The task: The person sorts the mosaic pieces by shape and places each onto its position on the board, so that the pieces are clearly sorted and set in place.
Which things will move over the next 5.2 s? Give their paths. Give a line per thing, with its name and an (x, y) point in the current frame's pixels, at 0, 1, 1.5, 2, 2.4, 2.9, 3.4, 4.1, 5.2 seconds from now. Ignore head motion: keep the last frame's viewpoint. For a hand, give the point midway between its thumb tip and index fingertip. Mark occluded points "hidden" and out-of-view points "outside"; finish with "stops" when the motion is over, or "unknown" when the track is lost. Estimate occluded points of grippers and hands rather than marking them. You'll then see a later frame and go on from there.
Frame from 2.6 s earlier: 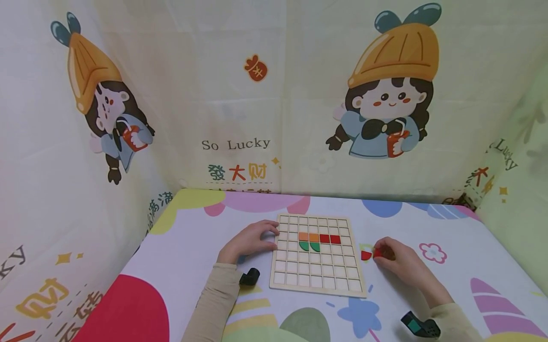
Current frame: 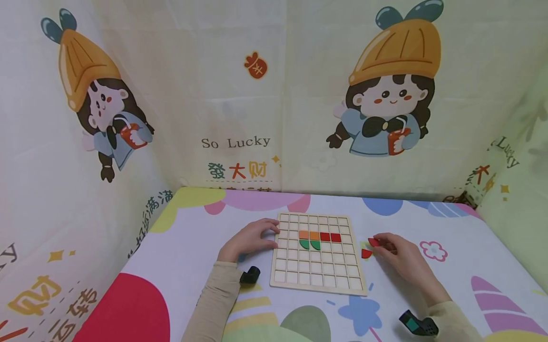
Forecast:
red quarter-circle mosaic piece: (373, 242) (344, 239) (334, 242) (328, 245) stops
right hand: (375, 246) (347, 242) (335, 246) (330, 251) (328, 252) (328, 251) (328, 250) stops

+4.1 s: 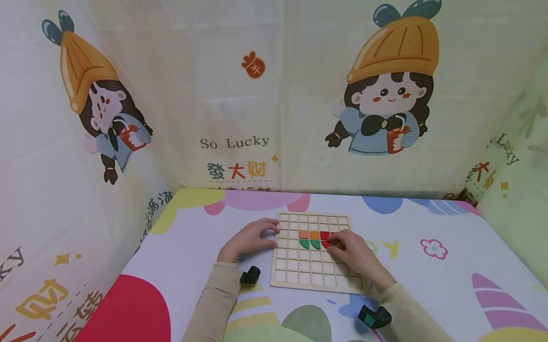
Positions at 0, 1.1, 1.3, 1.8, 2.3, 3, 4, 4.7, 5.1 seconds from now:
red quarter-circle mosaic piece: hidden hidden hidden (366, 252) (366, 252) (365, 252) (363, 248) (363, 244) (356, 244)
right hand: (328, 248) (331, 247) (342, 245) (378, 249) (375, 252) (364, 255) (365, 253) (365, 248) (358, 247)

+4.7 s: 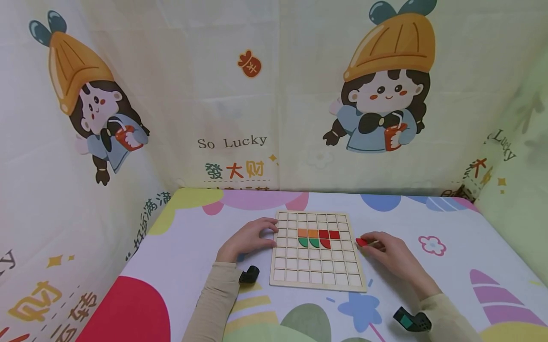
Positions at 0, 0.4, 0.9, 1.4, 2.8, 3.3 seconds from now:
red quarter-circle mosaic piece: (361, 242) (355, 242) (340, 241) (337, 244) (336, 244) hidden
right hand: (363, 246) (356, 245) (342, 244) stops

